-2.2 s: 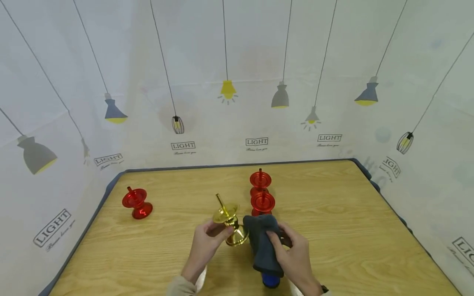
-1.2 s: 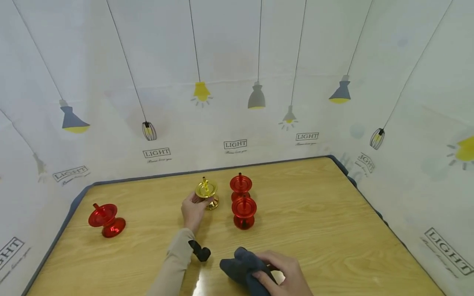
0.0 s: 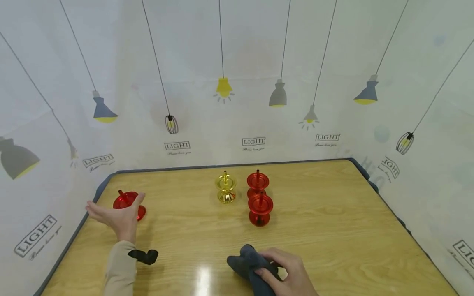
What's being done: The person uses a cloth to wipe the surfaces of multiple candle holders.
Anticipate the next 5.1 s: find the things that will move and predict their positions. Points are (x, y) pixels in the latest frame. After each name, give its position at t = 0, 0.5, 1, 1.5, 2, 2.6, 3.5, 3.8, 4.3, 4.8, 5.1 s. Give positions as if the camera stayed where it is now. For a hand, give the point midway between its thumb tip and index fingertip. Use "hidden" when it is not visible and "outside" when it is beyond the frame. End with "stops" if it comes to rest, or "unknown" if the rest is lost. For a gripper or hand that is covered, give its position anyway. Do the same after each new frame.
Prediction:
red candle holder: (130, 205) (132, 206) (194, 206) (235, 227) (234, 251) (244, 242) (246, 245) (247, 245) (240, 260) (246, 248) (240, 262)
dark gray and blue cloth: (251, 266) (253, 267) (253, 237) (262, 243) (260, 253) (268, 249) (271, 251) (270, 252) (267, 257) (270, 253) (268, 257)
left hand: (122, 191) (139, 199) (203, 200) (247, 225) (249, 246) (250, 242) (252, 241) (253, 244) (248, 247) (253, 245) (250, 249)
right hand: (253, 255) (254, 254) (263, 214) (265, 217) (256, 230) (264, 224) (266, 225) (266, 226) (263, 231) (266, 226) (263, 232)

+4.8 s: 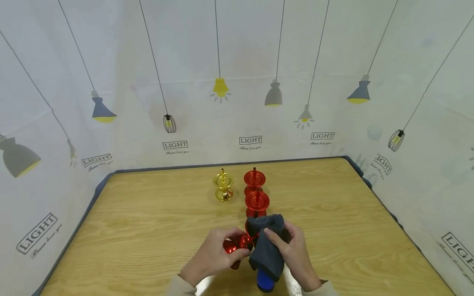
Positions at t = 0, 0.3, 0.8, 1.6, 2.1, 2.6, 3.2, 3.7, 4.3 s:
red candle holder: (243, 243) (238, 256) (243, 239) (243, 238) (240, 250) (239, 243) (236, 255) (238, 240) (239, 253)

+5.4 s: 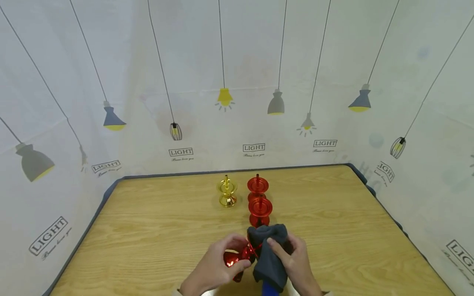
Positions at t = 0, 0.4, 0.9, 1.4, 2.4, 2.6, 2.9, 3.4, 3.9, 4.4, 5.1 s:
red candle holder: (244, 255) (243, 251) (241, 259) (242, 251) (237, 248) (238, 248) (240, 247) (243, 248) stops
dark gray and blue cloth: (270, 257) (267, 256) (266, 257) (265, 256) (256, 244) (256, 244) (259, 247) (258, 239) (261, 247) (259, 237) (261, 243)
left hand: (251, 246) (250, 248) (249, 250) (248, 248) (242, 240) (243, 240) (244, 238) (249, 241) stops
right hand: (266, 231) (265, 229) (261, 233) (261, 229) (252, 233) (253, 232) (255, 230) (255, 230) (257, 231) stops

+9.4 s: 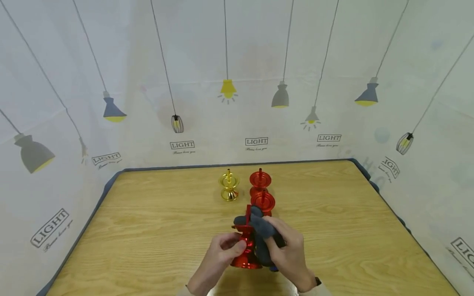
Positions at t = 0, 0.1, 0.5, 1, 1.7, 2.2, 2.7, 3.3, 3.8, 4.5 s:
red candle holder: (247, 244) (244, 243) (246, 242) (243, 244) (246, 243) (239, 245) (238, 232) (241, 235) (240, 239) (238, 231)
dark gray and blue cloth: (263, 235) (262, 236) (259, 230) (258, 234) (257, 229) (257, 235) (262, 247) (259, 255) (258, 258) (253, 249)
left hand: (250, 235) (249, 234) (249, 236) (250, 235) (249, 234) (245, 235) (242, 224) (245, 228) (241, 230) (241, 227)
right hand: (259, 221) (258, 220) (257, 220) (256, 220) (256, 221) (256, 221) (264, 222) (256, 231) stops

